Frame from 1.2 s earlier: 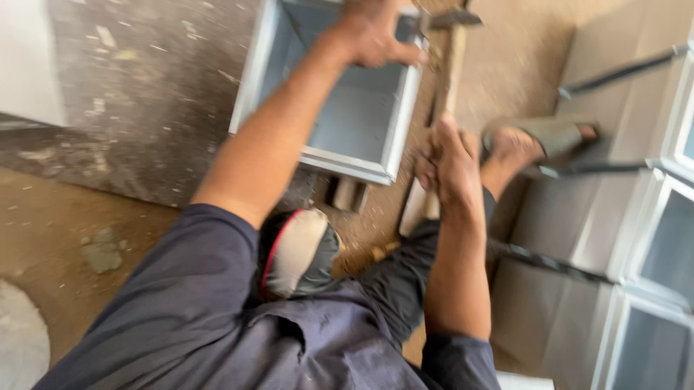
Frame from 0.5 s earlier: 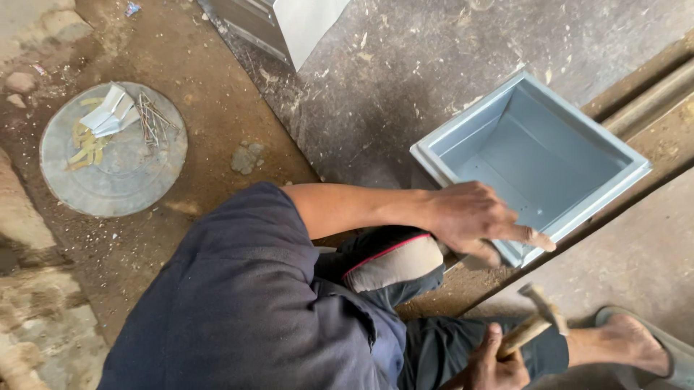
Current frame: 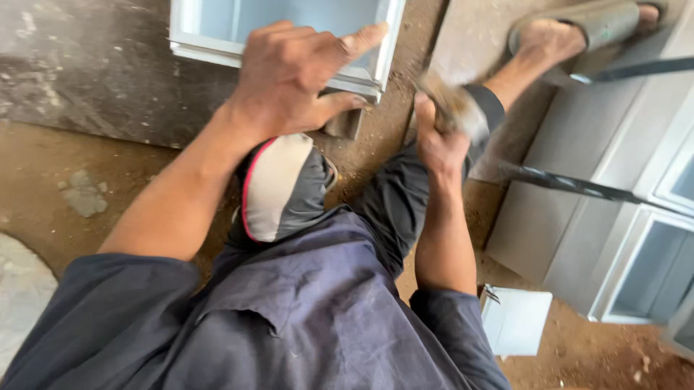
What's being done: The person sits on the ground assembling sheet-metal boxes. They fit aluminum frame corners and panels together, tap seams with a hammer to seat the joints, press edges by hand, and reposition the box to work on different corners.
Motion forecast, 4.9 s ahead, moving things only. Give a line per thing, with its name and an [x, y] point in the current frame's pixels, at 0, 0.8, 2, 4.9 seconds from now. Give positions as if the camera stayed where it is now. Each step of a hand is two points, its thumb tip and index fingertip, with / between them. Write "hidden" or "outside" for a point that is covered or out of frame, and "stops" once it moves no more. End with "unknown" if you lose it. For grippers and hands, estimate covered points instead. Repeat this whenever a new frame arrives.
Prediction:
open sheet-metal box with aluminum frame: [291, 22] [284, 28] [292, 66] hidden
wooden-handled hammer: [447, 114] [443, 95] [383, 116] [369, 163]
left hand: [358, 113]/[376, 33] [359, 109]/[371, 30] [323, 52]/[337, 46] unknown
right hand: [427, 100]/[430, 111] [417, 85]/[415, 84] [350, 105]/[361, 111] [388, 136]/[365, 160]

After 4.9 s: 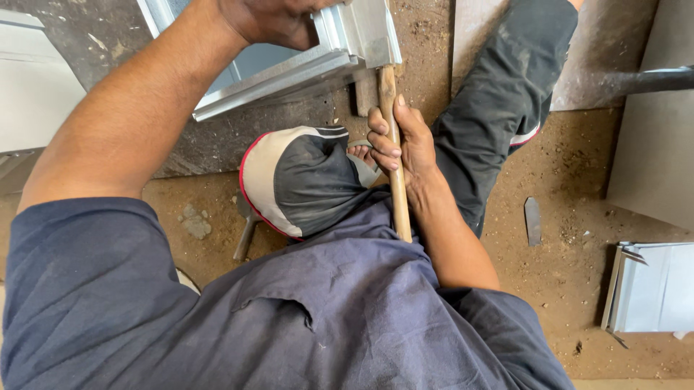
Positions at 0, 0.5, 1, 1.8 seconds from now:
open sheet-metal box with aluminum frame: hidden [279, 49] [296, 50] [245, 36]
wooden-handled hammer: [391, 130] [395, 126] [419, 93] [454, 112]
right hand: [404, 94]/[387, 128] [406, 92]/[388, 127] [404, 101]/[408, 122] [447, 90]/[439, 125]

